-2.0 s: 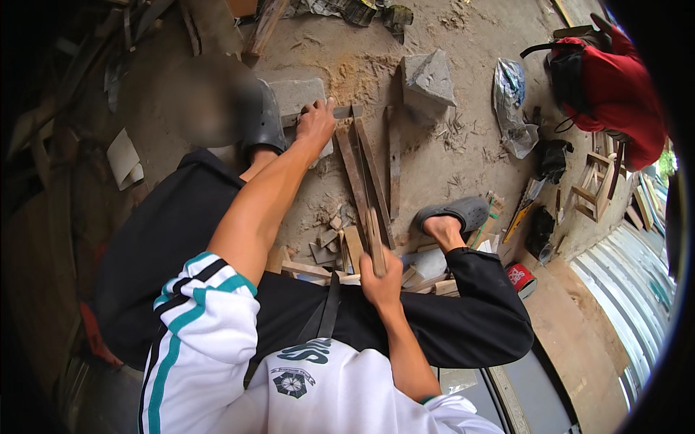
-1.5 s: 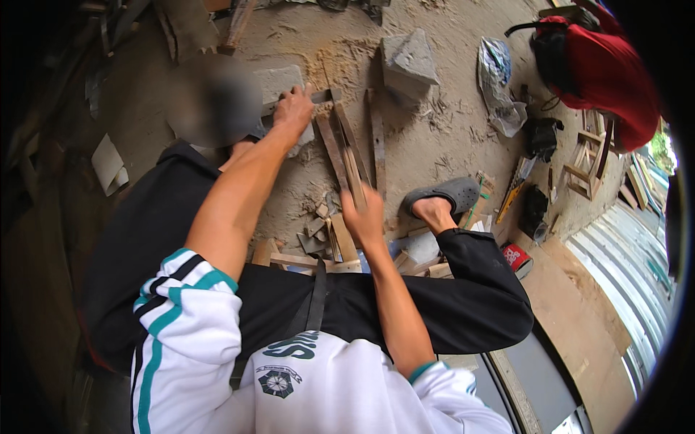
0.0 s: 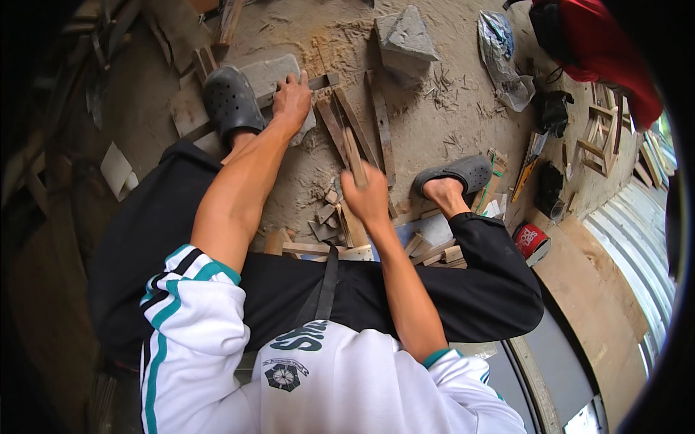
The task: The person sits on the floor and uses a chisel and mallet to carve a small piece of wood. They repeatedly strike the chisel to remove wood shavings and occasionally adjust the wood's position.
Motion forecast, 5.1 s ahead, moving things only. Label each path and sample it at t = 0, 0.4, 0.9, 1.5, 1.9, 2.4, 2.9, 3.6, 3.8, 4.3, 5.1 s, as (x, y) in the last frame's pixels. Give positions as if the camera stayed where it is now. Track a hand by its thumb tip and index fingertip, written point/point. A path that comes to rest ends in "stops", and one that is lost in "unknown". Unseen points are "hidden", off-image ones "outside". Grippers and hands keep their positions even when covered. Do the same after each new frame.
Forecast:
hand saw with wooden handle: (350, 141) (357, 182) (358, 177) (359, 174) (360, 137) (361, 171) (353, 154) (355, 144) (358, 190) (347, 137) (354, 183)
right hand: (349, 185)/(351, 186) (353, 215)/(354, 210) (355, 203)/(360, 207) (367, 212)/(361, 205) (360, 163)/(364, 174) (359, 202)/(361, 205) (351, 188)/(354, 192) (354, 175)/(356, 181) (353, 212)/(356, 217) (346, 166)/(350, 175) (351, 205)/(354, 207)

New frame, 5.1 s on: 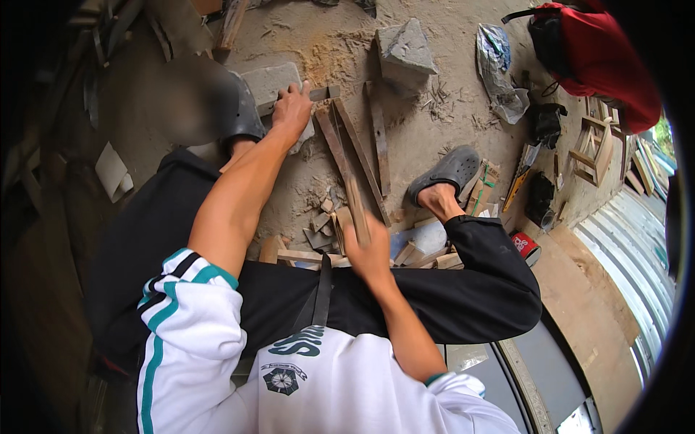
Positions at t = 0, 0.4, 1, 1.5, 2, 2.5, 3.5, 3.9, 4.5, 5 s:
hand saw with wooden handle: (353, 193) (358, 205) (350, 167) (358, 186) (351, 158) (360, 199) (362, 209) (353, 173) (363, 200) (352, 155)
right hand: (349, 215)/(352, 217) (355, 232)/(357, 231) (346, 197)/(348, 202) (354, 216)/(356, 221) (350, 190)/(351, 192) (357, 225)/(356, 218) (357, 229)/(356, 224) (350, 205)/(355, 209) (359, 225)/(356, 217) (351, 185)/(351, 190)

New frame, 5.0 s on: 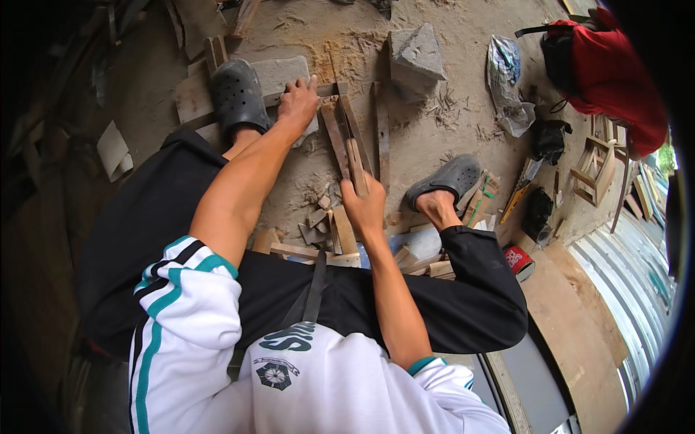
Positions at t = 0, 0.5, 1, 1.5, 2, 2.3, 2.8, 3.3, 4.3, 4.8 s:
hand saw with wooden handle: (353, 152) (361, 195) (353, 157) (362, 196) (350, 163) (355, 175) (347, 187) (352, 184) (356, 194) (358, 172)
right hand: (349, 183)/(349, 188) (353, 218)/(355, 219) (349, 188)/(349, 190) (355, 224)/(356, 219) (345, 201)/(343, 188) (349, 199)/(351, 200) (341, 218)/(343, 213) (347, 214)/(346, 202) (351, 218)/(352, 221) (351, 208)/(351, 204)

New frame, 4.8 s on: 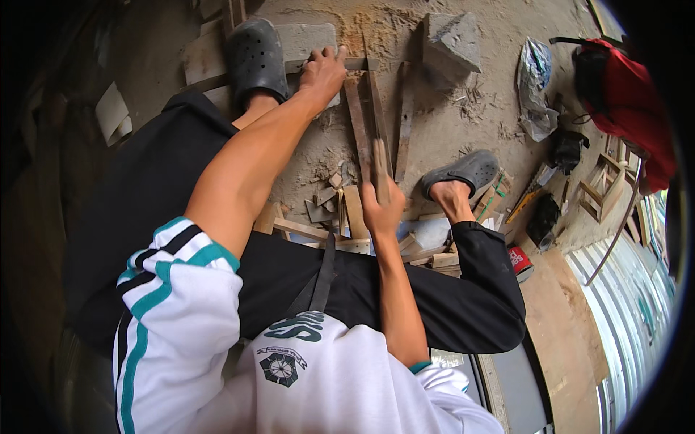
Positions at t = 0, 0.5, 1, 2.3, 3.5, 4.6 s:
hand saw with wooden handle: (379, 154) (376, 152) (381, 118) (394, 140) (391, 124) (380, 87)
rectangular plywood piece: hidden hidden hidden hidden outside (151, 84)
dark wooden strip: (304, 66) (303, 72) (303, 65) (300, 62) (287, 58) (287, 58)
left hand: (341, 70)/(341, 47) (336, 80)/(343, 56) (336, 62)/(336, 40) (343, 39)/(335, 30) outside (125, 127)/(123, 118)
right hand: (368, 191)/(368, 187) (367, 182)/(369, 189) (375, 146)/(377, 153) (394, 170)/(392, 177) (390, 155)/(395, 165) (378, 113)/(378, 121)

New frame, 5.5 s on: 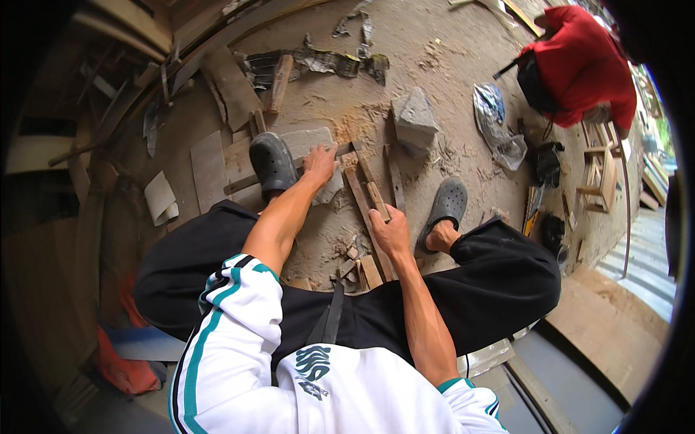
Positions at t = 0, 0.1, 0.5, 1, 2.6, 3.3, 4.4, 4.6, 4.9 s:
hand saw with wooden handle: (372, 191) (373, 191) (374, 200) (384, 204) (374, 190) (378, 197) (370, 185) (370, 186) (385, 220)
dark wooden strip: (305, 161) (307, 164) (311, 162) (320, 164) (316, 168) (316, 171) (314, 159) (315, 163) (313, 169)
left hand: (337, 163)/(336, 144) (336, 162)/(336, 146) (331, 155)/(332, 144) (338, 161)/(336, 157) (335, 167)/(334, 164) (335, 173)/(335, 168) (342, 146)/(334, 139) (338, 137)/(330, 135) (333, 138)/(324, 130)
right hand: (373, 209)/(375, 210) (372, 209)/(375, 210) (372, 220)/(377, 222) (385, 226)/(387, 230) (378, 214)/(379, 216) (380, 224)/(381, 229) (368, 207)/(370, 210) (368, 207)/(370, 210) (380, 234)/(381, 238)

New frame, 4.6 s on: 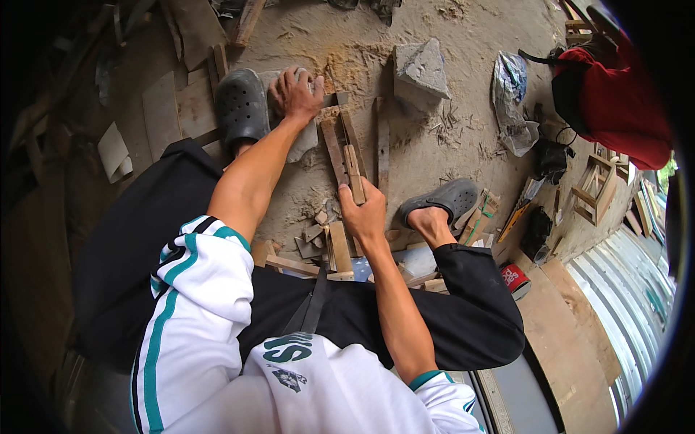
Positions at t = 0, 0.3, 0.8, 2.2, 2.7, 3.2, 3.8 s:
hand saw with wooden handle: (350, 158) (363, 211) (359, 165) (361, 176) (356, 169) (364, 193) (369, 212)
left hand: (318, 80)/(308, 76) (311, 80)/(301, 69) (312, 78)/(303, 60) stops
right hand: (345, 186)/(346, 188) (355, 232)/(355, 233) (362, 209)/(361, 213) (358, 208)/(359, 210) (352, 200)/(355, 207) (359, 224)/(359, 226) (367, 235)/(365, 234)

